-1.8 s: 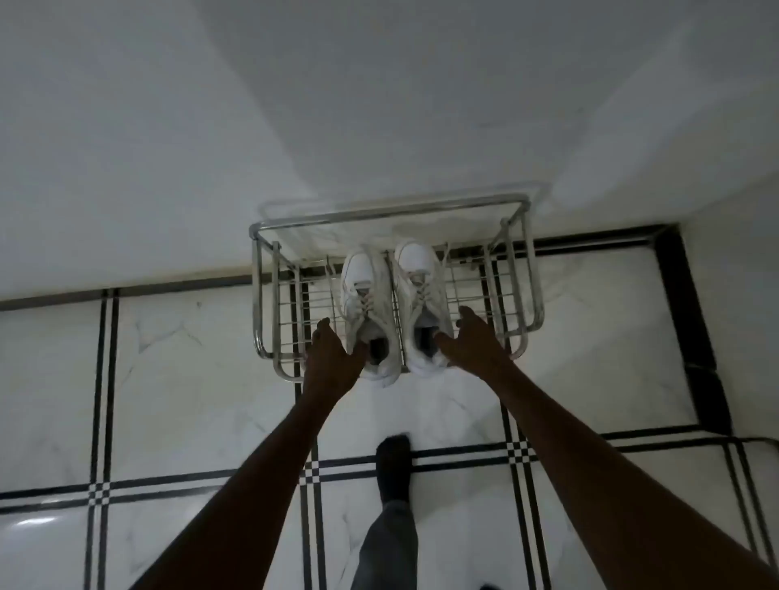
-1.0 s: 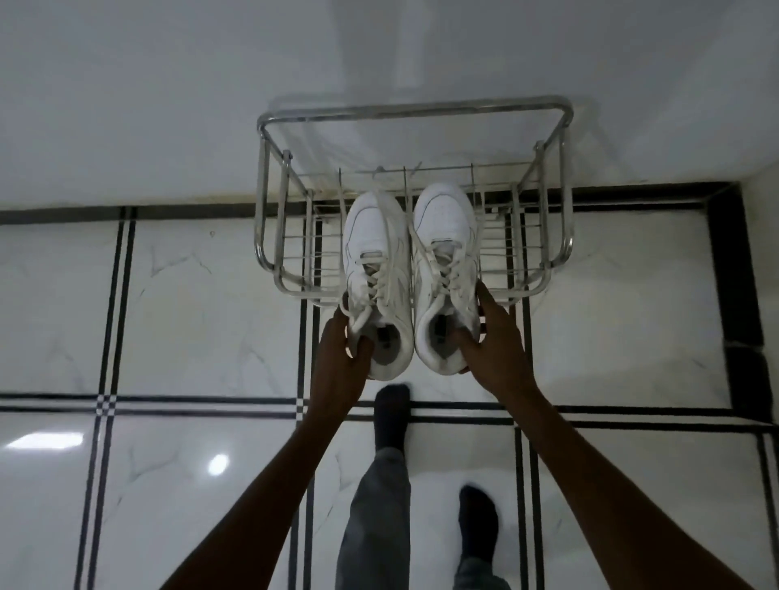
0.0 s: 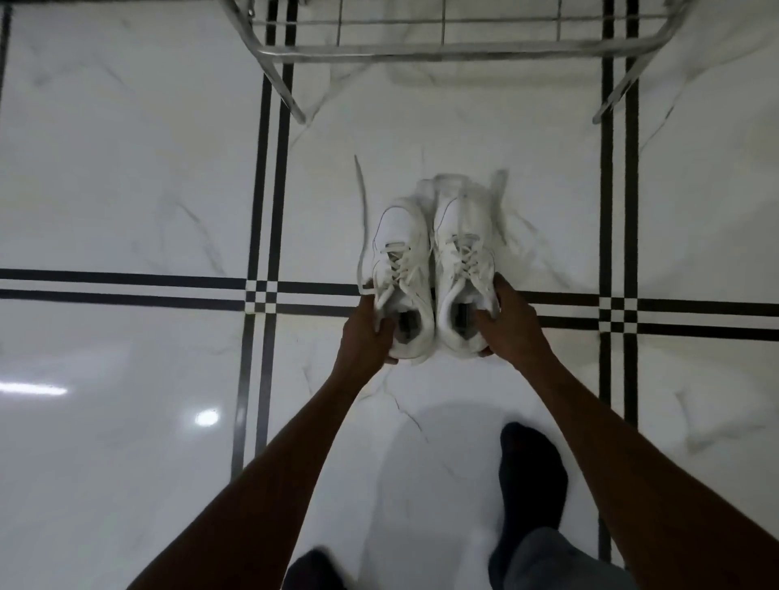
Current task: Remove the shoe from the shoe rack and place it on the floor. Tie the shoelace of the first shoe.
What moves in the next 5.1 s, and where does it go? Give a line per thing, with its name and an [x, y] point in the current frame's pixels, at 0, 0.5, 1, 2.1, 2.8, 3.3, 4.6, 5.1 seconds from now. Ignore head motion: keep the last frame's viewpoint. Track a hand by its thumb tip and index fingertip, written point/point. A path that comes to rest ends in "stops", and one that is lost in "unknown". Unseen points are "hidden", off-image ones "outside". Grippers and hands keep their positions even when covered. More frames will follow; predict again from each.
white lace-up sneaker: [403, 280] [400, 287] [394, 290] [380, 308] [384, 301] [390, 292] stops
white lace-up sneaker: [464, 274] [467, 289] stops
left hand: [387, 316]/[379, 284] [390, 289]/[384, 286] [374, 274]/[366, 278] [348, 239]/[372, 261] [359, 248]/[370, 230] [284, 281]/[280, 280] [341, 295]/[353, 282] [349, 287]/[347, 294]
right hand: [477, 308]/[487, 277] [405, 271]/[416, 278] [416, 259]/[418, 260] [352, 263]/[368, 284] [388, 254]/[397, 250] [451, 254]/[463, 253] [422, 290]/[416, 295] [418, 288]/[421, 291]

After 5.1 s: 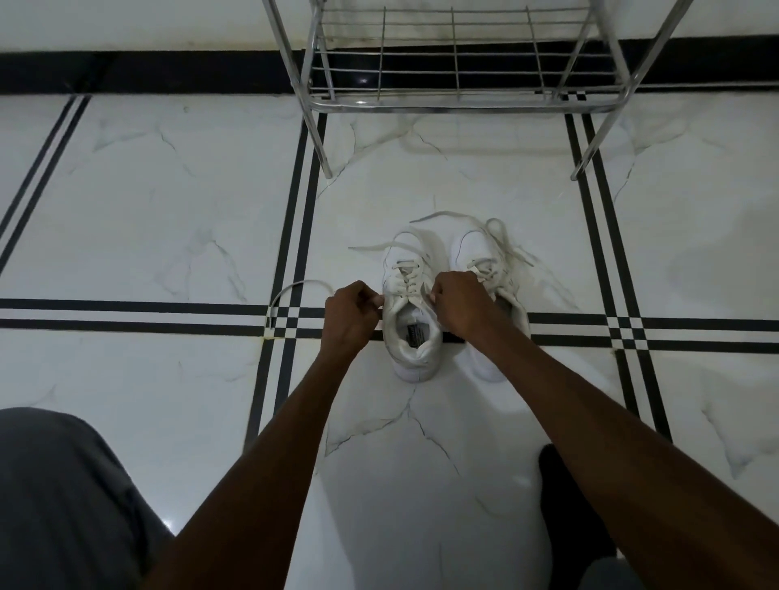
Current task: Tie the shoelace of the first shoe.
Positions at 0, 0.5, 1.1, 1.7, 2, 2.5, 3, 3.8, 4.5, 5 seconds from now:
white lace-up sneaker: [410, 305] [409, 311] [412, 309] [408, 309] [409, 309] [412, 311] [410, 312] [407, 312] [404, 314] [391, 309]
left hand: [376, 300]/[374, 306] [383, 248]/[393, 268] [400, 267]/[406, 255] [390, 279]/[378, 254] [386, 281]/[393, 249] [360, 288]/[358, 287] [354, 300]/[350, 304] [377, 304]/[391, 286] [358, 310]/[365, 310] [362, 286]/[365, 294]
right hand: [443, 298]/[444, 304] [432, 239]/[420, 255] [410, 266]/[408, 265] [412, 284]/[408, 279] [415, 274]/[410, 272] [458, 288]/[471, 291] [468, 292]/[473, 291] [444, 274]/[472, 243] [459, 315]/[451, 318] [423, 304]/[423, 309]

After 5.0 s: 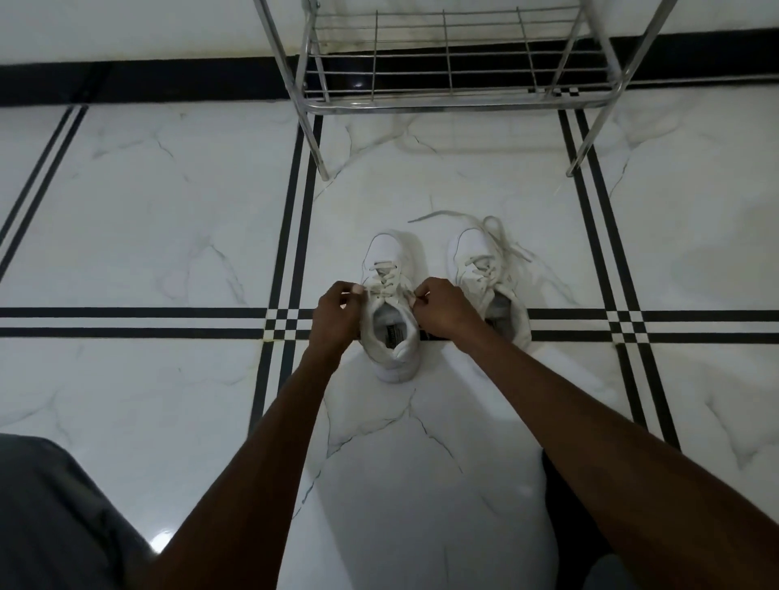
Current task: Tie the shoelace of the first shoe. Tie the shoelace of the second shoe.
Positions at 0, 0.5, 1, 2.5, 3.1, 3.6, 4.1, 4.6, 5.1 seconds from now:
white lace-up sneaker: [389, 307] [368, 294] stops
white lace-up sneaker: [489, 296] [489, 296] [531, 298] [523, 315] [514, 315] [509, 316] [508, 315] [502, 312] [490, 307]
left hand: [360, 286]/[364, 294] [368, 246]/[371, 256] [498, 279]/[479, 301] [467, 236]/[471, 247] [463, 248]/[467, 252] [409, 248]/[403, 259] [409, 268]/[413, 250] [435, 295]/[438, 292] [422, 301]/[425, 304]
right hand: [422, 303]/[422, 308] [449, 270]/[443, 265] [505, 275]/[505, 287] [456, 272]/[452, 281] [477, 263]/[482, 254] [487, 265]/[493, 266] [506, 292]/[533, 260] [509, 295]/[504, 299] [496, 299]/[491, 298]

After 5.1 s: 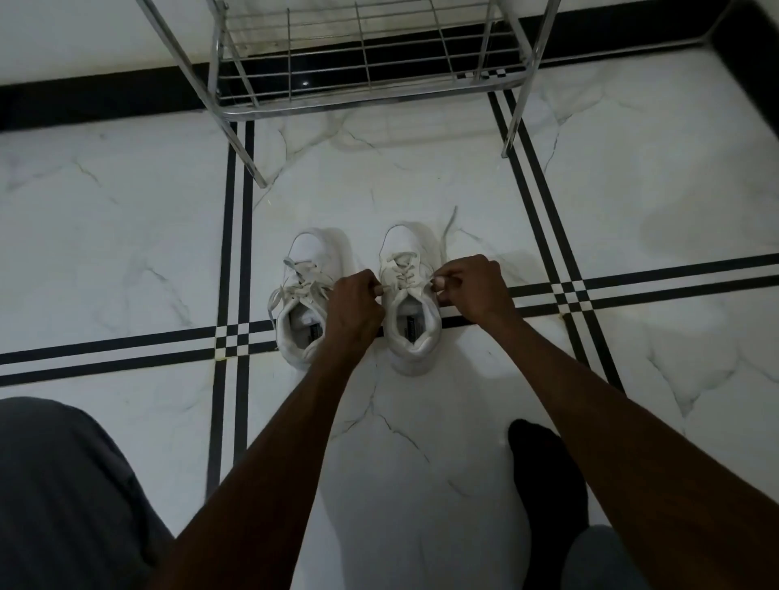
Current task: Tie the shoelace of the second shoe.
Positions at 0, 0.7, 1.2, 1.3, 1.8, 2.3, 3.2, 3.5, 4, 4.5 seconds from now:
left hand: [370, 298]/[372, 301] [379, 234]/[392, 257] [387, 254]/[402, 241] [389, 257]/[405, 238] [387, 266]/[376, 237] [387, 268]/[394, 239] [341, 299]/[350, 292] [345, 297]/[358, 289] [368, 293]/[371, 299] [370, 286]/[369, 281]
right hand: [440, 287]/[436, 287] [449, 225]/[433, 245] [415, 255]/[417, 242] [410, 256]/[412, 249] [405, 249]/[403, 248] [411, 260]/[414, 258] [463, 276]/[478, 293] [459, 274]/[468, 274] [446, 282]/[435, 290] [426, 292]/[430, 276]

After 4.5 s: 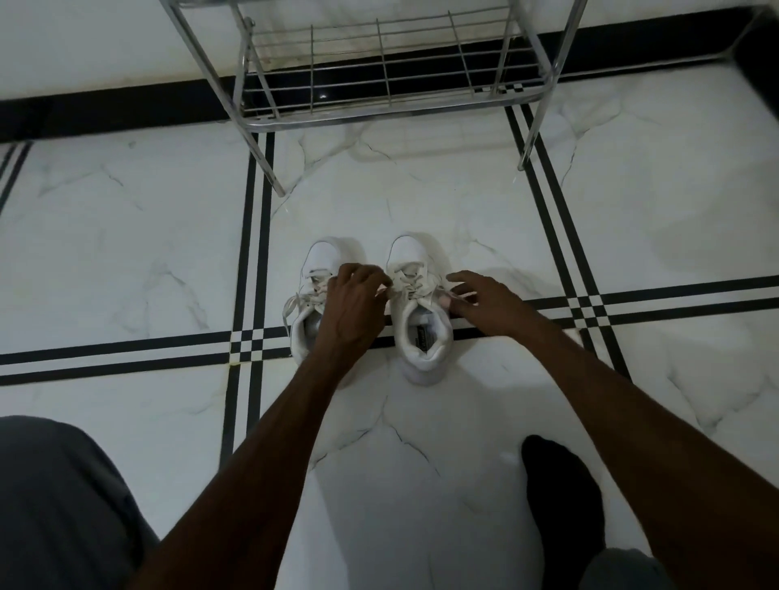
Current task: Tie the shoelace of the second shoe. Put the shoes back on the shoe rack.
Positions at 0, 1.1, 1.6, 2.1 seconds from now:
white lace-up sneaker: [313, 305] [343, 286] outside outside
white lace-up sneaker: [419, 309] [403, 283] [501, 28] outside
left hand: [385, 295]/[383, 290] [343, 316]/[330, 294] [355, 89]/[325, 21] outside
right hand: [441, 303]/[445, 287] [416, 299]/[420, 274] [542, 42]/[540, 31] outside

